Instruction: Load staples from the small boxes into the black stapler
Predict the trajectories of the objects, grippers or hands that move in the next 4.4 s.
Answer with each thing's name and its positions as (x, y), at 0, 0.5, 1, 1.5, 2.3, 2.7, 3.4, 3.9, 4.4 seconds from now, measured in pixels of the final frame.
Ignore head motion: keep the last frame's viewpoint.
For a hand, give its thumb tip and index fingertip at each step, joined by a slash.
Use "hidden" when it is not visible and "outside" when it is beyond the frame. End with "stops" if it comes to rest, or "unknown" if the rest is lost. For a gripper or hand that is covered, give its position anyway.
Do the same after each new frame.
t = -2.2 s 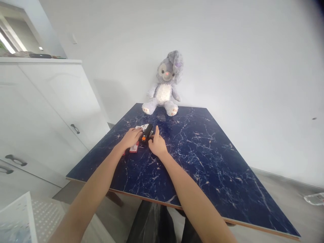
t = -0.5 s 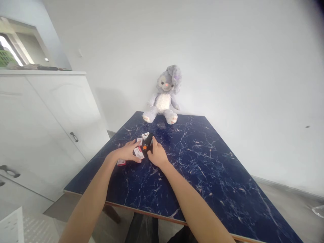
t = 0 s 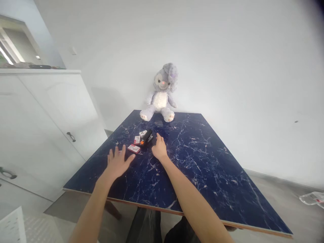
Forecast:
black stapler with orange tip: (146, 138) (147, 139) (166, 151) (156, 150) (162, 150) stops
red and white staple box: (137, 140) (144, 147) (153, 156) (143, 155) (153, 158) (154, 157) (159, 161) (159, 159) (159, 151)
red and white staple box: (134, 148) (134, 148) (153, 175) (157, 186) stops
right hand: (156, 147)/(156, 134) (157, 145)/(155, 133) (171, 153)/(167, 146) (158, 159)/(157, 148) (168, 143)/(166, 144) (160, 156)/(155, 154) (165, 163)/(160, 160) (162, 163)/(160, 157) (162, 157)/(159, 150)

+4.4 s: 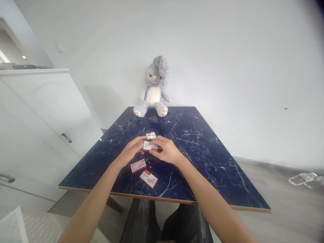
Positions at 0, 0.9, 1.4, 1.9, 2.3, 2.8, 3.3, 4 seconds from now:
red and white staple box: (150, 146) (145, 139) (145, 140) (145, 139) (144, 137) (147, 139) (152, 154) (152, 154)
left hand: (143, 144)/(148, 140) (139, 137)/(141, 134) (141, 137)/(141, 135) (141, 138)/(142, 135) (138, 136)/(138, 134) (144, 141)/(144, 138) (150, 151)/(150, 144) (143, 142)/(144, 141)
right hand: (152, 151)/(149, 145) (155, 144)/(152, 137) (154, 144)/(151, 140) (156, 141)/(154, 141) (166, 134)/(162, 133) (156, 138)/(153, 135) (164, 135)/(162, 130) (162, 148)/(158, 135)

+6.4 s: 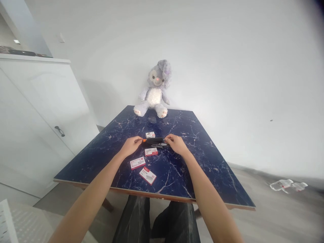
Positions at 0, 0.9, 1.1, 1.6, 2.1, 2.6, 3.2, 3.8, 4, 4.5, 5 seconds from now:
right hand: (167, 139)/(165, 141) (166, 145)/(164, 144) (166, 146)/(164, 145) (166, 147)/(164, 145) (166, 146)/(164, 144) (166, 144)/(165, 139) (166, 147)/(164, 142) (165, 147)/(164, 143) (165, 147)/(164, 143) (164, 147)/(163, 143) (165, 144)/(164, 142)

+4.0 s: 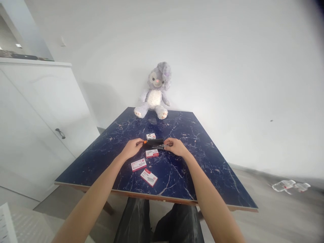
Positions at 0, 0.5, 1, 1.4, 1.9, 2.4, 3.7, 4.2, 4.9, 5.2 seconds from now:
black stapler with orange tip: (155, 143) (155, 143) (155, 143) (155, 143) (155, 143) (155, 143) (152, 142) (157, 142) (164, 141) (167, 142)
red and white staple box: (152, 154) (152, 154) (152, 154) (152, 154) (152, 154) (152, 154) (152, 154) (152, 154) (152, 154) (161, 159)
left hand: (142, 143)/(145, 143) (143, 143)/(145, 143) (143, 143)/(145, 143) (143, 143)/(145, 143) (142, 143)/(145, 143) (142, 143)/(145, 143) (147, 148)/(148, 141) (151, 148)/(153, 143) (154, 149)/(156, 147) (157, 160)/(159, 153)
right hand: (166, 148)/(165, 144) (165, 148)/(164, 144) (166, 145)/(165, 143) (167, 143)/(166, 138) (166, 147)/(163, 141) (166, 148)/(163, 142) (163, 149)/(164, 130) (166, 144)/(167, 129) (170, 140)/(168, 138) (171, 141)/(169, 141)

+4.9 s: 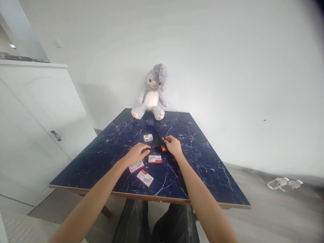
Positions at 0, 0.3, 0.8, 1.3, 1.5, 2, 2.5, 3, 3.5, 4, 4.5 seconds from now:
red and white staple box: (155, 159) (155, 159) (153, 155) (151, 151) stops
red and white staple box: (136, 167) (136, 167) (136, 167) (136, 167) (136, 167) (138, 164) (141, 155) (150, 149) stops
red and white staple box: (145, 178) (145, 178) (145, 178) (145, 178) (145, 178) (145, 178) (145, 178) (145, 178) (145, 178) (143, 175) (150, 148)
left hand: (150, 150)/(152, 148) (153, 160)/(156, 154) (155, 160)/(155, 152) (152, 156)/(151, 153) (151, 154)/(151, 153) (134, 174)/(147, 159) (141, 161)/(144, 147) (152, 157)/(152, 141) (152, 156)/(151, 139) (146, 178)/(144, 164) (152, 154)/(156, 138)
right hand: (166, 141)/(165, 139) (168, 142)/(166, 142) (164, 148)/(159, 147) (163, 151)/(159, 150) (163, 152)/(159, 151) (163, 152)/(159, 151) (163, 153)/(160, 151) (163, 152)/(160, 151) (163, 152)/(160, 151) (162, 150)/(159, 150) (163, 149)/(160, 149)

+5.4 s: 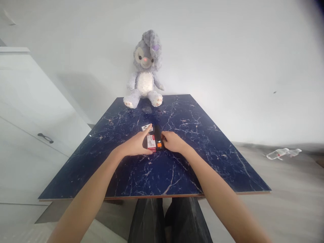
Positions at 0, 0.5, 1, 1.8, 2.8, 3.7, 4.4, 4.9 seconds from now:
black stapler with orange tip: (158, 137) (158, 137) (158, 137) (165, 132) (199, 118) stops
red and white staple box: (151, 141) (151, 142) (152, 142) (160, 140) (193, 123) stops
small white printed box: (147, 128) (147, 128) (151, 133) (157, 132) (191, 119) stops
left hand: (154, 153)/(153, 125) (151, 141)/(152, 126) (145, 130)/(152, 133) (163, 149)/(156, 122) (198, 131)/(190, 113) (132, 122)/(133, 125) (137, 125)/(137, 129) (138, 125)/(136, 131)
right hand: (165, 140)/(162, 141) (164, 140)/(162, 141) (165, 140)/(162, 141) (169, 124)/(169, 132) (204, 118)/(205, 119) (185, 122)/(188, 132) (185, 125)/(189, 134) (184, 126)/(189, 134)

